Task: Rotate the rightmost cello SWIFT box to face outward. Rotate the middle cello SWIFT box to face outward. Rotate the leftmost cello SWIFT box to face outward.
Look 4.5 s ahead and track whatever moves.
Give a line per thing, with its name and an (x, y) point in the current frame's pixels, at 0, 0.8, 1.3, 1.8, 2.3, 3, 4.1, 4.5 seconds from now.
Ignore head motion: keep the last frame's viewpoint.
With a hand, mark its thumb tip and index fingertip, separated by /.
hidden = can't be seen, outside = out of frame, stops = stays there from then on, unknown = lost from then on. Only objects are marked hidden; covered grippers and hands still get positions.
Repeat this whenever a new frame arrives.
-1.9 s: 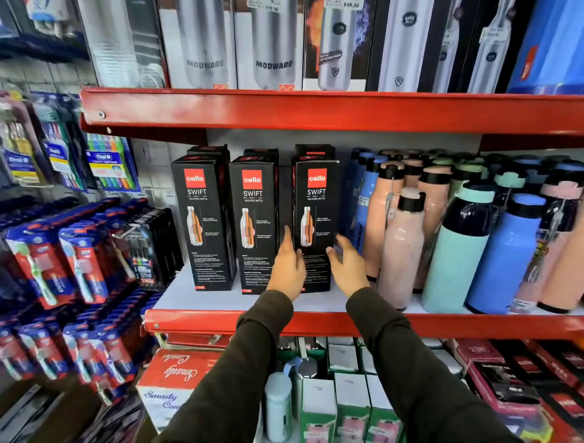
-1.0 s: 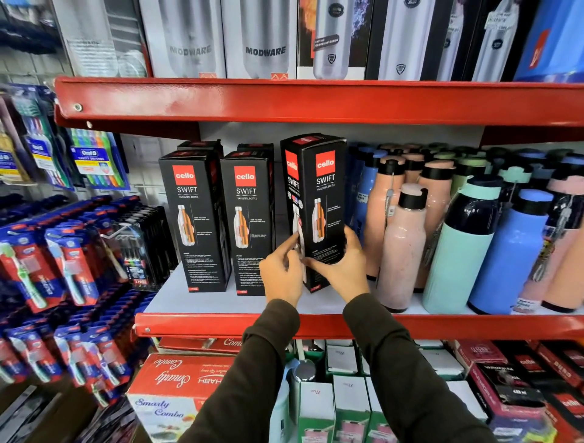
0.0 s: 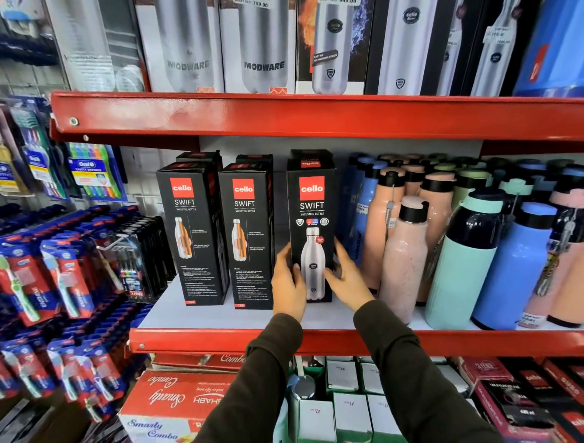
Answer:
black cello SWIFT bottle box: (248, 236) (248, 236) (248, 236) (251, 232) (257, 226) (253, 227) (252, 233) (252, 233)
left hand: (295, 266)/(292, 244) (296, 268)/(292, 248) (251, 265)/(240, 242) (221, 258)/(234, 251) (215, 259)/(227, 250) (229, 269)/(230, 249) (210, 269)/(209, 253) (171, 261)/(168, 247)
right hand: (323, 272)/(329, 234) (328, 273)/(334, 253) (288, 268)/(289, 253) (260, 283)/(269, 254) (241, 277)/(274, 247) (260, 273)/(274, 236) (256, 268)/(257, 251) (202, 283)/(216, 252)

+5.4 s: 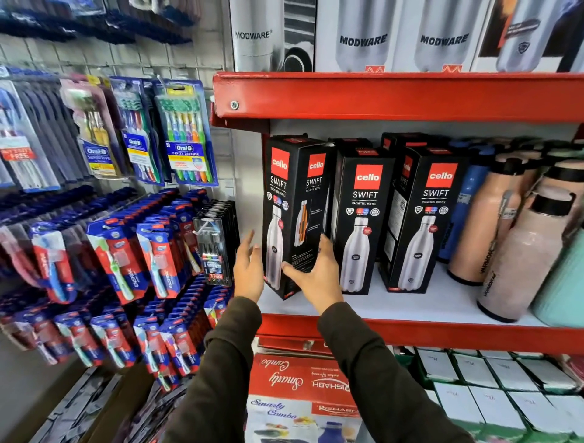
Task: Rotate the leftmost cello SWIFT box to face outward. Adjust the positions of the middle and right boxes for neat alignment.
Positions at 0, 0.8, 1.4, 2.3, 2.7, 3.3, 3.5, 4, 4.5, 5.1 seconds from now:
black cello SWIFT bottle box: (360, 222) (360, 222) (360, 222) (360, 222) (360, 222) (357, 222) (357, 226) (362, 237) (364, 238) (358, 239)
black cello SWIFT bottle box: (295, 216) (285, 221) (285, 227) (282, 238) stops
left hand: (257, 247)/(255, 230) (268, 252)/(268, 231) (267, 259)/(265, 248) (263, 279)/(258, 267) (323, 267)/(319, 244) (338, 251)/(331, 239) (338, 258)/(332, 244) (341, 276)/(332, 261) (342, 282)/(333, 265) (431, 262)/(415, 236)
right hand: (285, 264)/(316, 232) (302, 263)/(308, 232) (303, 262)/(307, 248) (322, 277)/(327, 260) (376, 261)/(384, 240) (374, 255)/(377, 243) (377, 262)/(378, 248) (389, 280)/(387, 263) (394, 283)/(391, 266) (442, 260)/(448, 242)

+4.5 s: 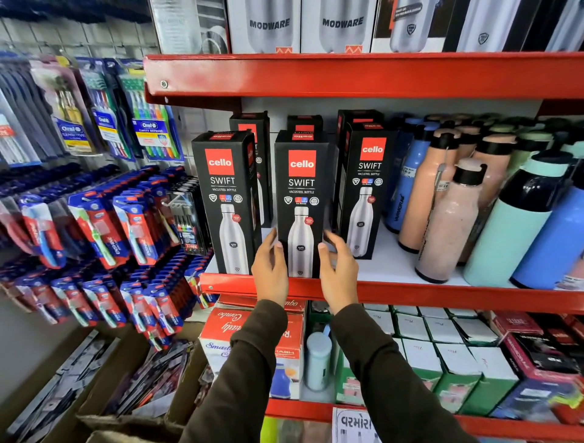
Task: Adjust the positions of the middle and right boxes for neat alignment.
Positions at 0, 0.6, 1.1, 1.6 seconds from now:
black cello SWIFT bottle box: (364, 192) (364, 192) (362, 194) (367, 207)
left hand: (278, 244)/(275, 230) (356, 227)/(346, 204) (344, 225)/(343, 221) (346, 241)/(346, 237)
right hand: (323, 245)/(324, 231) (379, 227)/(388, 211) (379, 231)/(376, 224) (387, 247)/(384, 239)

